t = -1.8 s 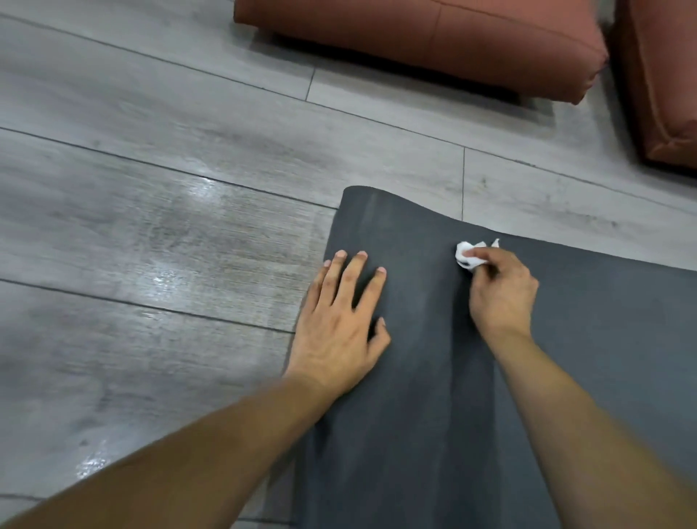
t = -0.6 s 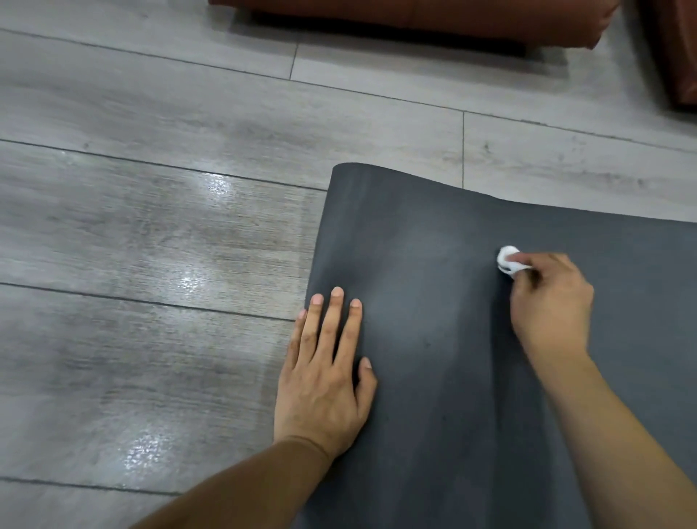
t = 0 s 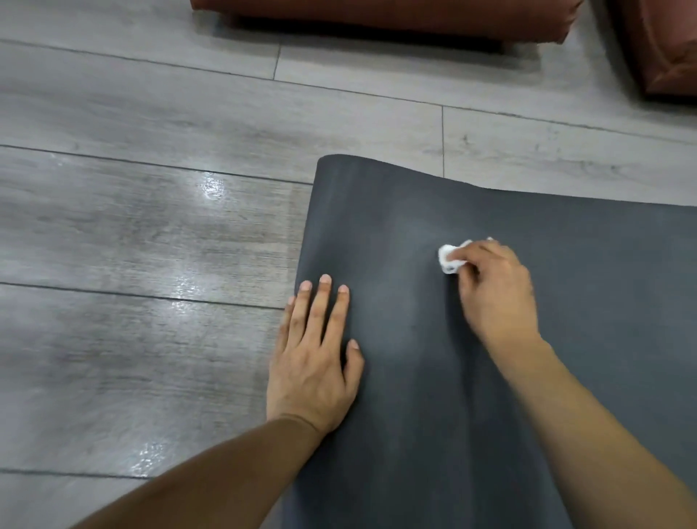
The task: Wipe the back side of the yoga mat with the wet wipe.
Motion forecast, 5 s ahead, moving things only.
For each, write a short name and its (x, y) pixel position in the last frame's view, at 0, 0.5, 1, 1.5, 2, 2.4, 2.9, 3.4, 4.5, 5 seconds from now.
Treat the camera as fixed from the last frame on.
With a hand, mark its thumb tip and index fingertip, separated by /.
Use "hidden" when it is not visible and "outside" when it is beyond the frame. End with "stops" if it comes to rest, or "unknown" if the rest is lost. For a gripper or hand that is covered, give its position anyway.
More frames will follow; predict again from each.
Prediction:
white wet wipe: (452, 257) (293, 297) (336, 360) (298, 343) (336, 318) (435, 287) (484, 318) (345, 329) (406, 389) (542, 425)
left hand: (348, 340)/(338, 289) (322, 401)/(312, 350) (322, 442)/(313, 385) (321, 437)/(311, 382) (321, 438)/(313, 383) (322, 438)/(313, 381) (321, 435)/(311, 379) outside/(322, 502) outside/(321, 479) outside
right hand: (469, 269)/(452, 266) (311, 303)/(290, 300) (352, 370)/(334, 357) (313, 350)/(299, 348) (356, 329)/(343, 320) (450, 300)/(437, 290) (496, 338)/(483, 326) (356, 340)/(342, 329) (420, 411)/(409, 390) (560, 441)/(559, 420)

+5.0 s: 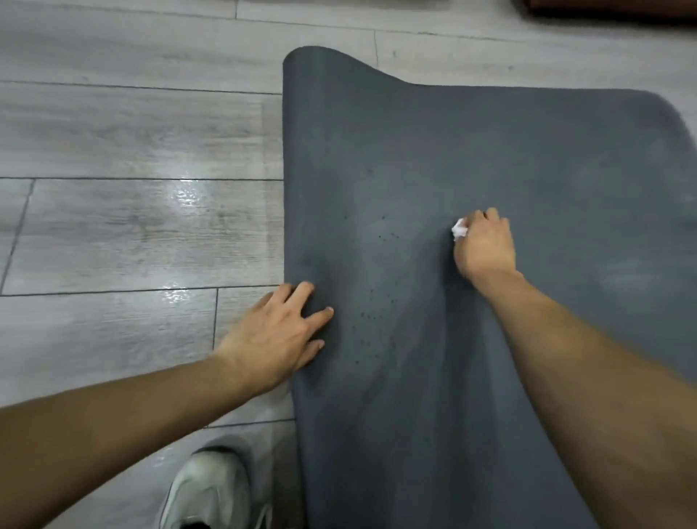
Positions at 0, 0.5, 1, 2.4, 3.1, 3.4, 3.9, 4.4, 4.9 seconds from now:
white wet wipe: (460, 229) (301, 254) (294, 256) (340, 288) (372, 293) (354, 300) (467, 297) (338, 354) (317, 361)
left hand: (313, 348)/(318, 314) (320, 371)/(322, 325) (315, 378)/(320, 328) (322, 369)/(326, 316) (297, 296)/(310, 267) (306, 318)/(311, 273) (314, 356)/(316, 276) (308, 366)/(319, 279) (307, 366)/(316, 279)
right hand: (470, 233)/(471, 224) (311, 269)/(299, 259) (313, 268)/(297, 264) (356, 298)/(345, 300) (384, 302)/(378, 299) (368, 318)/(358, 316) (486, 311)/(458, 313) (363, 370)/(349, 363) (330, 373)/(320, 368)

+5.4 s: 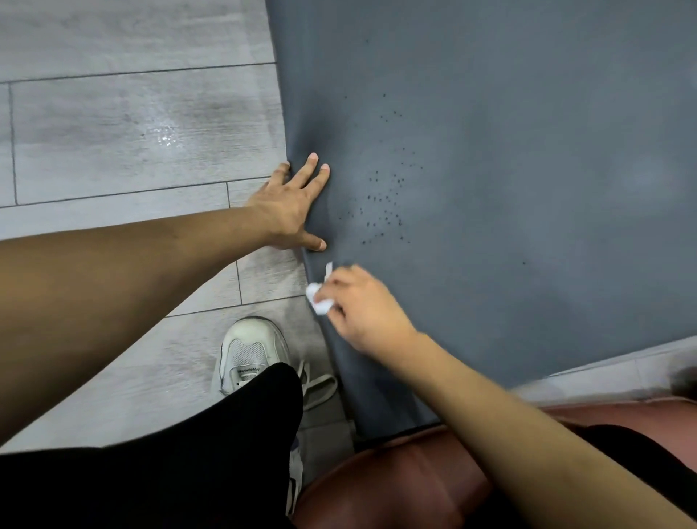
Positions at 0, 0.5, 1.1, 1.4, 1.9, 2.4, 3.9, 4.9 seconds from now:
white wet wipe: (319, 296) (373, 195) (464, 240) (441, 243) (460, 245) (463, 273) (393, 411) (352, 190)
left hand: (326, 247)/(324, 162) (325, 250)/(326, 215) (351, 320)/(330, 225) (351, 318)/(329, 224) (351, 317)/(332, 226) (343, 319)/(333, 226) (351, 357)/(364, 271) (291, 227)/(323, 186)
right hand: (331, 309)/(323, 307) (385, 206)/(376, 204) (488, 255)/(479, 248) (445, 258)/(433, 252) (475, 265)/(462, 264) (479, 284)/(466, 284) (399, 410)/(400, 400) (357, 198)/(348, 196)

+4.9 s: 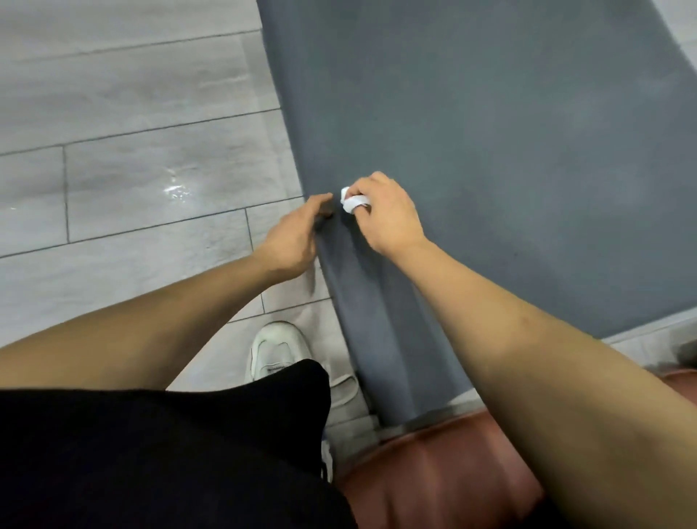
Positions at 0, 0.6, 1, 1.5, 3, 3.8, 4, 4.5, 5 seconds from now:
dark gray yoga mat: (495, 142) (495, 142) (495, 142) (495, 142) (588, 98) hidden outside (295, 206) (330, 178)
white wet wipe: (353, 201) (378, 396) (365, 250) (412, 288) outside hidden hidden (602, 60) (660, 33)
left hand: (303, 237)/(328, 201) (336, 259)/(335, 229) (340, 257)/(337, 224) (338, 254)/(324, 220) (641, 51)/(586, 24) unknown
right hand: (358, 207)/(351, 206) (378, 396)/(377, 402) (367, 253)/(359, 259) (420, 287)/(405, 285) outside unknown

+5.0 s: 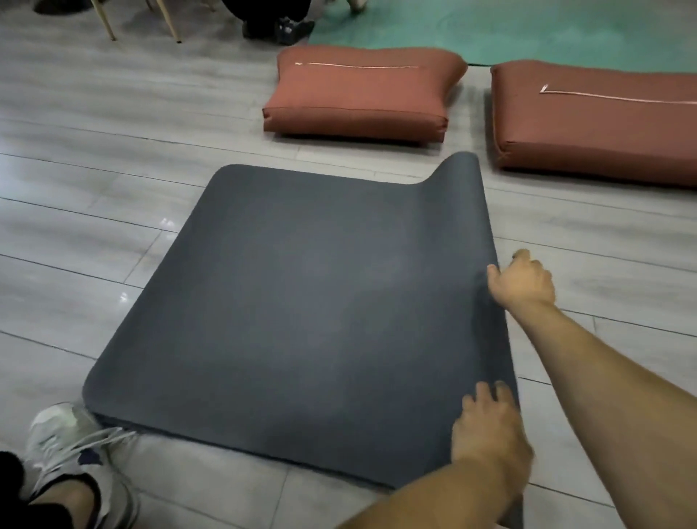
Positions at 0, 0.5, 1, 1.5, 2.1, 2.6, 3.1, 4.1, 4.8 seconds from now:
white wet wipe: (475, 327) (520, 327) (487, 302) (449, 258) (456, 199) (415, 178) (464, 187) (401, 188) (400, 195)
left hand: (504, 433)/(488, 379) (370, 398)/(364, 377) (403, 335)/(404, 320) (399, 244)/(399, 228) (400, 243)/(404, 220) (400, 244)/(404, 220) (400, 244)/(405, 220) (400, 244)/(399, 226) (401, 244)/(400, 225)
right hand: (493, 266)/(516, 265) (526, 331)/(510, 329) (499, 292)/(487, 289) (445, 268)/(455, 251) (460, 208)/(456, 197) (408, 190)/(404, 188) (464, 191)/(462, 188) (403, 199)/(398, 193) (406, 201)/(399, 200)

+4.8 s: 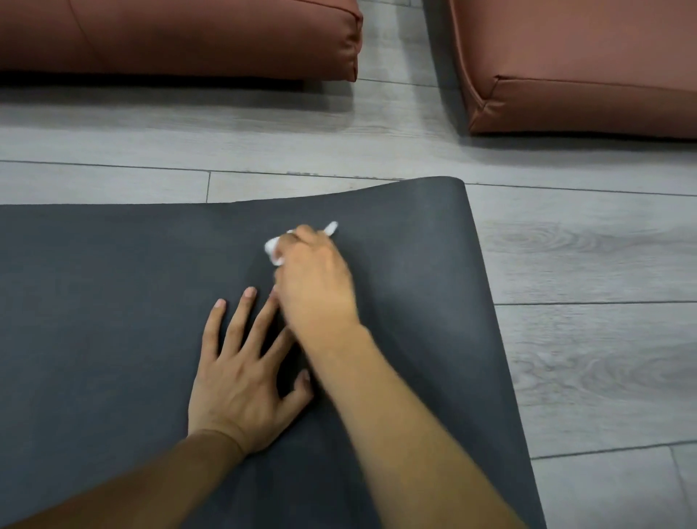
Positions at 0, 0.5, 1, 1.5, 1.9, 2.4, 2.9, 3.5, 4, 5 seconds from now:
white wet wipe: (279, 247) (282, 252) (461, 261) (456, 254) (262, 289) (347, 290) (425, 301) (550, 310) (416, 314) (474, 367)
left hand: (303, 373)/(293, 314) (305, 368)/(294, 306) (302, 365)/(302, 301) (312, 478)/(292, 403) (317, 467)/(294, 395) (316, 465)/(296, 391) (317, 466)/(297, 391) (315, 466)/(295, 391) (315, 464)/(295, 391) (314, 458)/(293, 390)
right hand: (295, 264)/(278, 259) (296, 260)/(284, 257) (461, 286)/(452, 275) (460, 279)/(449, 257) (275, 313)/(256, 304) (363, 312)/(339, 300) (437, 324)/(417, 305) (560, 346)/(538, 320) (422, 351)/(403, 330) (467, 377)/(482, 350)

